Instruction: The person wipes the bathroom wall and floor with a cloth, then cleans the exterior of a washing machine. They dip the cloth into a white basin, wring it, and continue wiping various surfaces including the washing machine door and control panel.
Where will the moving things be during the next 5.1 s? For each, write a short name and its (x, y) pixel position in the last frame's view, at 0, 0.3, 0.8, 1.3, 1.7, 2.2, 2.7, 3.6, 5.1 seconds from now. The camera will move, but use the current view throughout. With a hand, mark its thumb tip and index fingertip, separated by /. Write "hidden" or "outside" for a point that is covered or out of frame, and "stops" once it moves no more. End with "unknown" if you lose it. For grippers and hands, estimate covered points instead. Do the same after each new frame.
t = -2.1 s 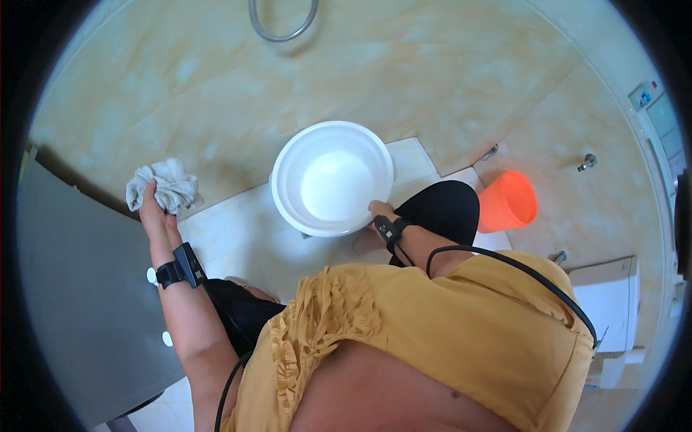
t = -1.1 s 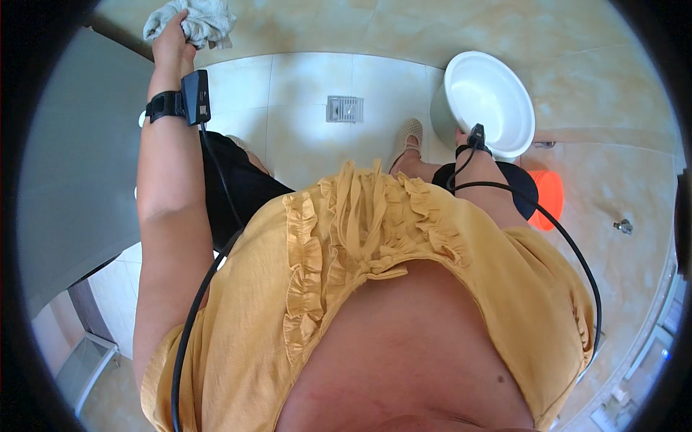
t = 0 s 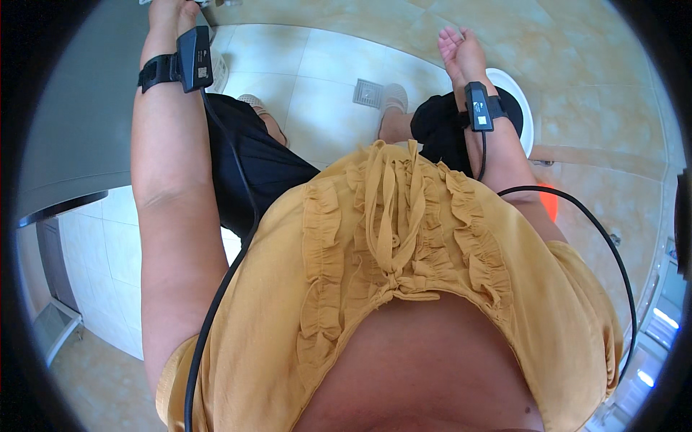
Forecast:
right hand: (465, 29)/(454, 27) outside outside unknown

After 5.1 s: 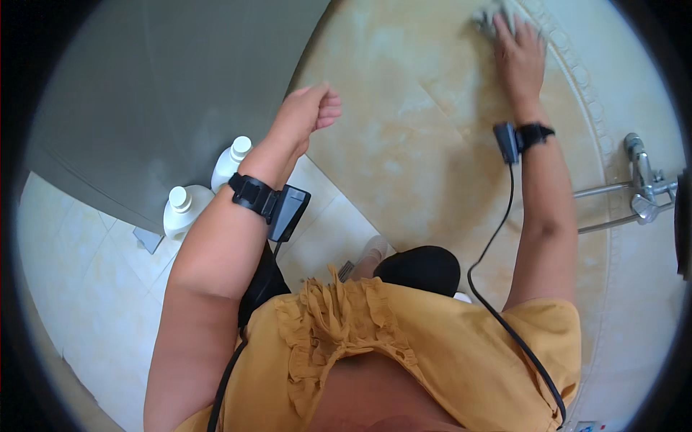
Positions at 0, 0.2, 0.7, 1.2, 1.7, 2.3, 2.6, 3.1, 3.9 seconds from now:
light grey cloth: (500, 24) (439, 32) (350, 61) (318, 114) (350, 174) (419, 114) (468, 95) (382, 193) (313, 160)
left hand: (326, 80)/(336, 94) (320, 67)/(334, 79) (323, 59)/(334, 69) (314, 60)/(326, 71) (314, 60)/(327, 72) (319, 68)/(332, 78) (323, 67)/(336, 78) (327, 72)/(337, 82) (359, 71)/(366, 85)
right hand: (494, 48)/(486, 26) (433, 0)/outside (328, 69)/(322, 57) (302, 126)/(299, 119) (343, 187)/(334, 180) (436, 125)/(423, 110) (425, 82)/(417, 68) (365, 198)/(365, 194) (315, 173)/(316, 155)

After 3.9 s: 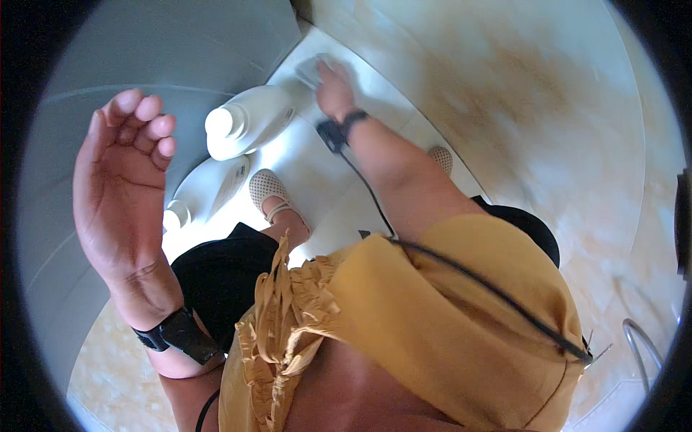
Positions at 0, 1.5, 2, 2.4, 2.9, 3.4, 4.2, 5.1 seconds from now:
light grey cloth: (318, 71) (323, 51) (323, 40) (311, 62) (328, 44) (334, 86) (300, 76) (154, 130)
left hand: (89, 129)/(136, 94) (98, 139)/(136, 115) (104, 136)/(141, 113) (113, 122)/(149, 102) (110, 124)/(147, 105) (108, 118)/(146, 96) (179, 95)/(243, 71) (121, 125)/(137, 104)
right hand: (323, 87)/(321, 64) (324, 60)/(323, 52) (318, 54)/(317, 46) (311, 81)/(300, 76) (327, 55)/(325, 46) (333, 95)/(333, 84) (330, 54)/(305, 52) (273, 73)/(263, 54)

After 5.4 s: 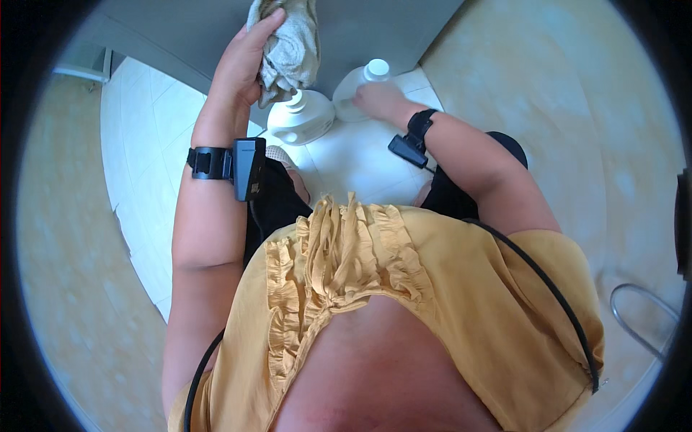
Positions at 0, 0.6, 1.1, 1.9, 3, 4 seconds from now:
light grey cloth: (288, 48) (288, 45) (284, 45) (287, 62) (325, 101) (388, 88)
white detergent jug: (357, 91) (386, 82) (412, 97) (421, 95) (447, 73) (447, 73)
left hand: (270, 13)/(282, 18) (287, 14)/(292, 17) (280, 19)/(288, 20) (295, 22)/(306, 16) (324, 54)/(328, 62) (295, 4)/(312, 27)
right hand: (359, 102)/(363, 101) (354, 81)/(352, 83) (392, 109)/(403, 107) (415, 112)/(427, 103) (327, 83)/(329, 60) (375, 90)/(372, 80)

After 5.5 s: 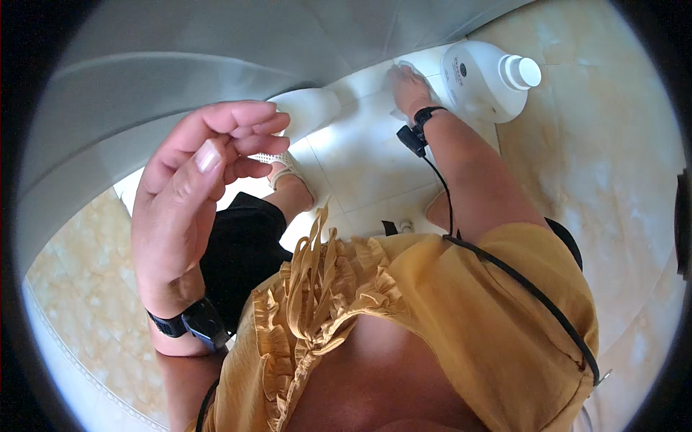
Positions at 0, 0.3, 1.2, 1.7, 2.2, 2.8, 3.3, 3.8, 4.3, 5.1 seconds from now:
light grey cloth: (407, 82) (410, 85) (389, 106) (354, 104) (226, 118) (214, 145) (227, 139) (287, 144) (364, 129) (373, 125)
white detergent jug: (303, 110) (303, 110) (303, 110) (303, 110) (303, 110) (293, 107) (378, 107) (412, 102) stops
left hand: (207, 142)/(263, 108) (200, 146)/(260, 111) (224, 120)/(270, 96) (248, 68)/(271, 50) (153, 59)/(173, 51) (179, 68)/(185, 54) (195, 80)/(201, 67) (206, 83)/(276, 99) (167, 126)/(210, 104) (241, 129)/(283, 123)
right hand: (397, 83)/(393, 74) (400, 85)/(395, 75) (383, 109)/(374, 100) (347, 86)/(333, 68) (261, 65)/(267, 12) (307, 93)/(295, 64) (407, 92)/(412, 64) (249, 123)/(242, 68) (361, 123)/(366, 107) (366, 142)/(366, 119)

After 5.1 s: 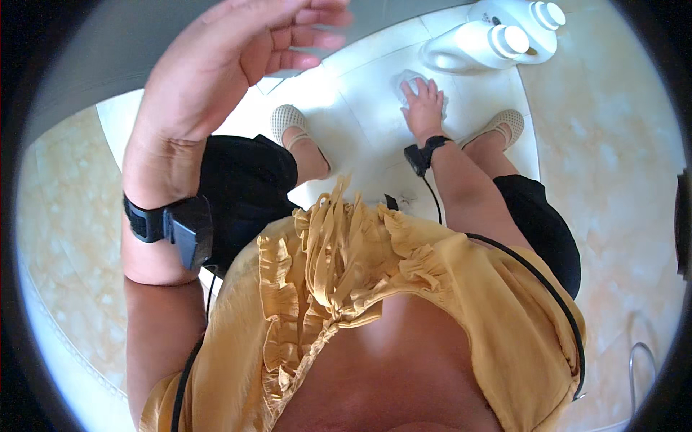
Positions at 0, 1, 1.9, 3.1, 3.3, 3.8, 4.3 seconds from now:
light grey cloth: (413, 91) (392, 62) hidden (460, 52) (455, 41) (453, 31) (445, 42)
left hand: outside/(344, 0) outside/(320, 14) (382, 1)/(412, 27) (442, 25)/(448, 23) (437, 20)/(449, 19) (431, 7)/(445, 15) (440, 14)/(446, 21)
right hand: (407, 110)/(405, 84) (397, 75)/(388, 58) (388, 87)/(382, 76) (455, 26)/(460, 14) (446, 19)/(468, 11) (455, 14)/(474, 2) (462, 10)/(471, 11)

